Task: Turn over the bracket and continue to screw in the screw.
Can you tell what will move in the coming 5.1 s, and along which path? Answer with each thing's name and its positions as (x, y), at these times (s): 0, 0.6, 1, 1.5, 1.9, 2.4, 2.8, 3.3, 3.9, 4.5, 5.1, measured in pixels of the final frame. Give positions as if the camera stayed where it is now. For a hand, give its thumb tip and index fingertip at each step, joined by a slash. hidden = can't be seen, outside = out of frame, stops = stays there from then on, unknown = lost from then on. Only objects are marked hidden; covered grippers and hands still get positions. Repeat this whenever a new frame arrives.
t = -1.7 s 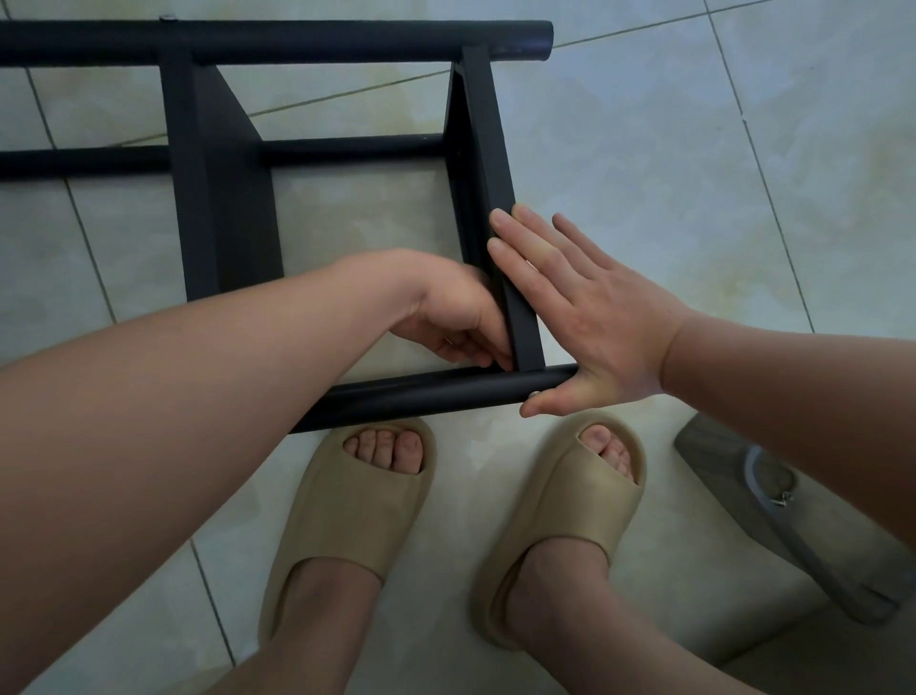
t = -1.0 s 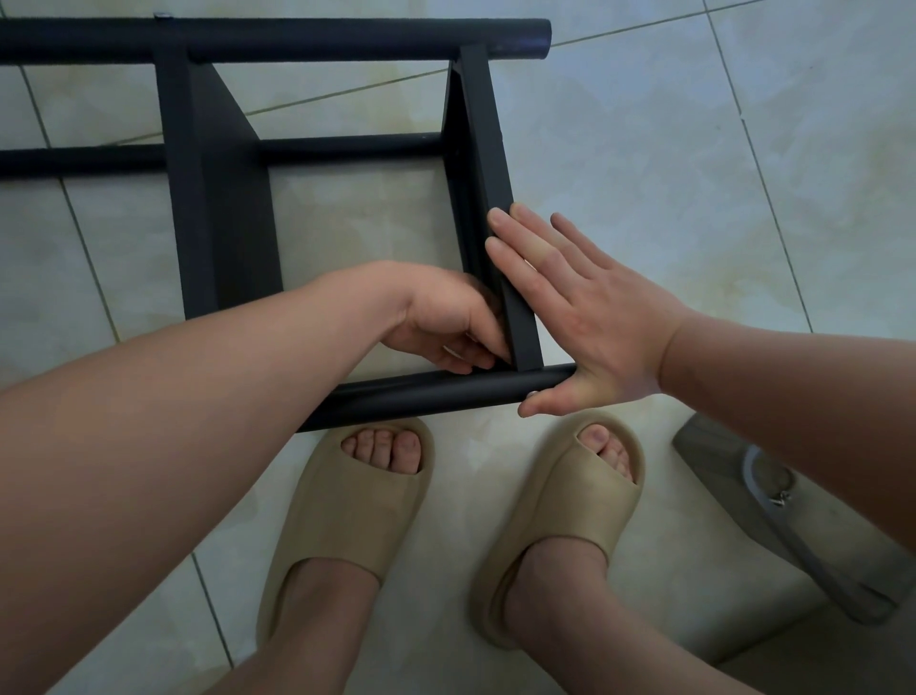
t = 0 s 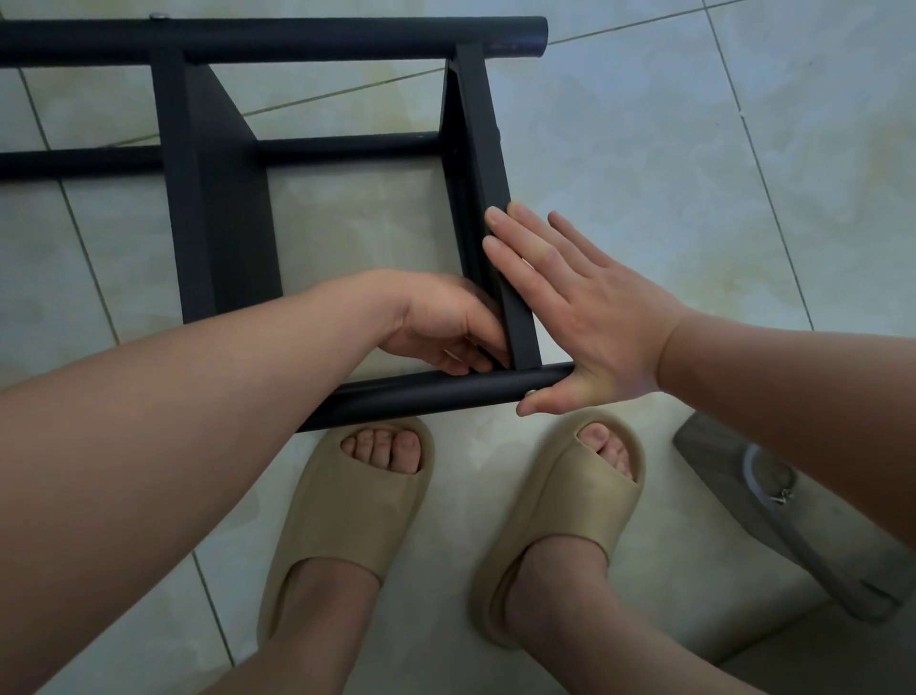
black metal shelf rack: (232, 201) (232, 200) (230, 199) (228, 197) (225, 195) (224, 194) (222, 192) (220, 192) (218, 191) stops
left hand: (515, 362)/(526, 365) (506, 364)/(517, 366) (508, 362)/(520, 371) (503, 359)/(517, 366) (498, 361)/(518, 369) (498, 349)/(517, 360) (491, 356)/(512, 358) (493, 354)/(510, 356) (496, 351)/(509, 361) (493, 357)/(505, 358) (488, 357)/(507, 357)
right hand: (505, 397)/(497, 229) (503, 396)/(496, 228) (501, 396)/(494, 229) (501, 393)/(493, 227) (499, 392)/(492, 225) (496, 389)/(488, 225) (496, 388)/(488, 223) (494, 387)/(487, 221) (492, 386)/(485, 221) stops

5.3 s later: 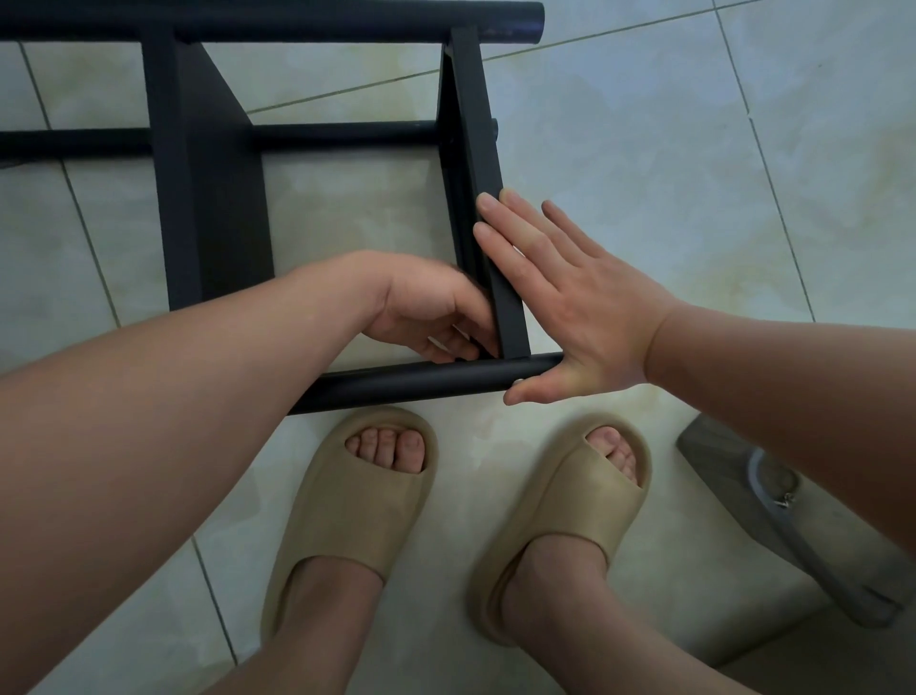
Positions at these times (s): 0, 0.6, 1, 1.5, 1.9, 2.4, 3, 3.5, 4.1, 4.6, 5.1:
left hand: (499, 349)/(514, 359) (497, 353)/(509, 355) (499, 345)/(513, 353) (494, 354)/(514, 352) (491, 352)/(511, 359) (495, 350)/(508, 355) (485, 343)/(506, 347) (486, 352)/(505, 352) (490, 348)/(507, 353) (483, 347)/(504, 341) (486, 349)/(505, 350)

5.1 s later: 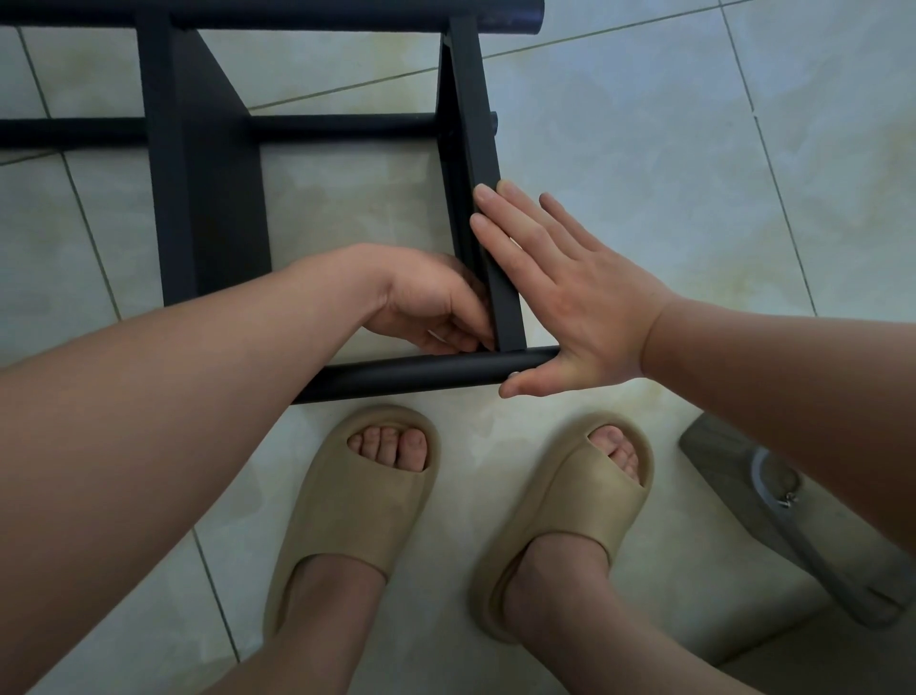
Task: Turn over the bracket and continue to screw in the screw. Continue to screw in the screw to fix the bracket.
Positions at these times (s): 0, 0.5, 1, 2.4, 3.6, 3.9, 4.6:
black metal shelf rack: (220, 175) (222, 170) (223, 161) (160, 98) (325, 151) stops
left hand: (489, 347)/(509, 349) (475, 336)/(489, 345) (413, 372)/(388, 373) outside (859, 478)/(811, 405) (773, 447)/(749, 430) (742, 433)/(723, 429)
right hand: (489, 376)/(485, 208) (490, 383)/(482, 216) (514, 393)/(500, 236) outside (856, 503)/(838, 478) (774, 500)/(762, 470) (773, 497)/(753, 492)

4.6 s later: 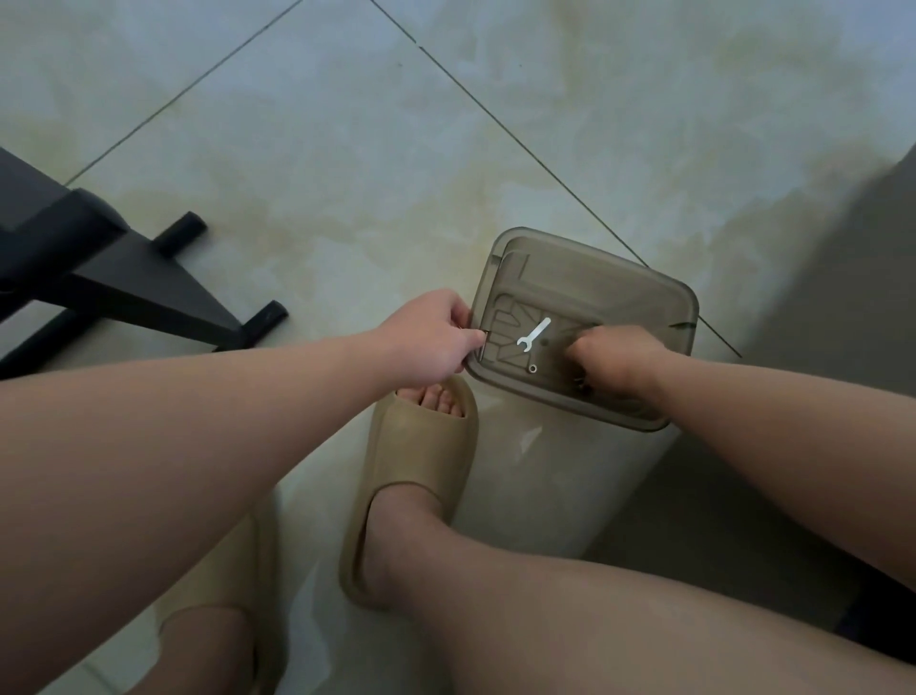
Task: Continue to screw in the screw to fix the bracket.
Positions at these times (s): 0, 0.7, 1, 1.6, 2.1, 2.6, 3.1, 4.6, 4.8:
black metal shelf rack: (93, 272) (93, 272) (93, 272) outside outside outside outside outside outside
silver screw: hidden (472, 226) (112, 186) (52, 255) (67, 264) (71, 261) (66, 269) (86, 279) (90, 276)
left hand: (478, 332)/(466, 336) (243, 389)/(239, 398) outside outside outside/(40, 283) outside outside outside outside
right hand: (594, 363)/(583, 367) (484, 281)/(484, 229) outside outside (14, 299)/outside (13, 306)/outside (13, 317)/outside (8, 298)/outside (2, 289)/(1, 302)

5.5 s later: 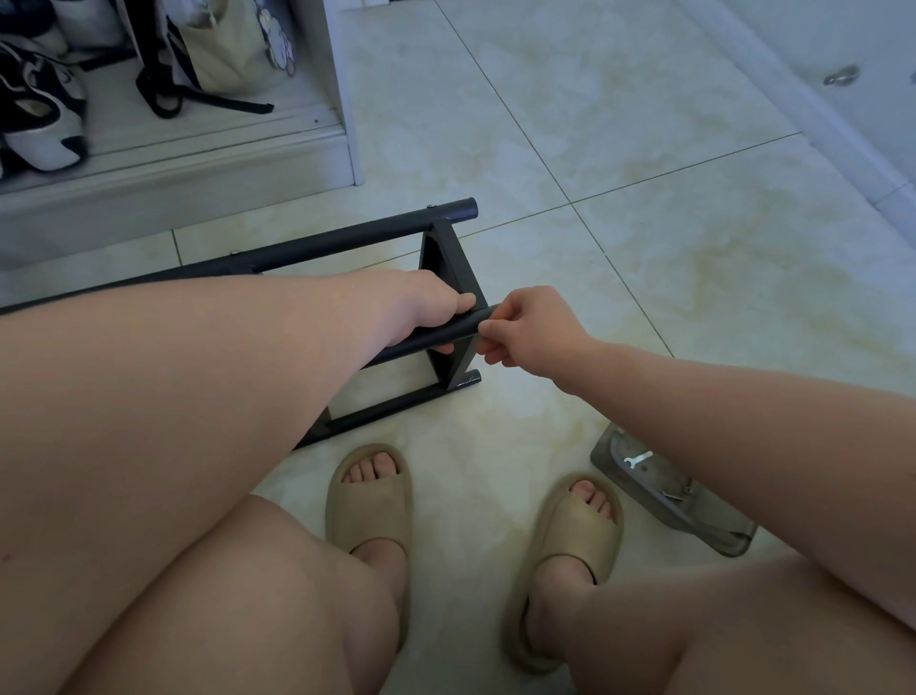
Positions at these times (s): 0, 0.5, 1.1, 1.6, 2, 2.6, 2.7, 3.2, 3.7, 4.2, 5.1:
black metal shelf rack: (291, 257) (289, 257) (287, 259) (287, 260) (282, 264) (257, 303) stops
small silver nut: hidden hidden hidden hidden hidden hidden hidden (634, 483) (634, 483) (601, 453) (482, 345)
left hand: (474, 293)/(461, 318) (477, 287)/(463, 314) (470, 294)/(464, 318) (465, 293)/(462, 313) (461, 303)/(460, 320) (512, 306)/(501, 289) (560, 332)/(553, 299) (628, 442)/(610, 398) (624, 431)/(613, 432) (616, 418)/(595, 424) (440, 328)/(471, 364)
right hand: (488, 327)/(495, 334) (488, 321)/(492, 334) (485, 322)/(501, 327) (485, 322)/(493, 340) (478, 320)/(512, 337) (559, 369)/(563, 320) (600, 389)/(606, 323) (686, 446)/(680, 388) (641, 487)/(632, 468) (654, 470)/(658, 459) (504, 346)/(499, 335)

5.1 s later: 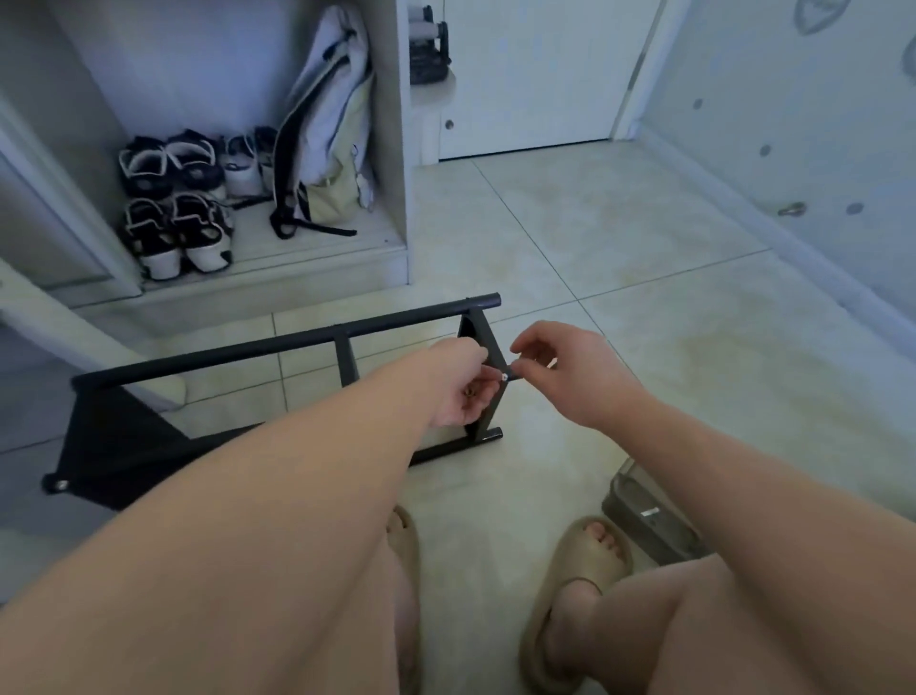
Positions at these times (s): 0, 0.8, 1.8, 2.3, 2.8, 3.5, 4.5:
black metal shelf rack: (341, 361) (346, 401) (330, 535) (335, 519) (350, 494) (371, 466) (368, 465)
small silver nut: (504, 377) hidden hidden hidden (452, 569) hidden hidden
left hand: (478, 360)/(497, 380) (448, 435)/(451, 428) (395, 666)/(417, 651) (434, 654)/(420, 632) (446, 577)/(469, 581) (483, 587)/(485, 587) (490, 623)/(498, 632)
right hand: (516, 364)/(513, 356) (498, 438)/(520, 425) outside outside/(511, 535) (459, 685)/(514, 522) (481, 663)/(516, 505) (478, 665)/(514, 508)

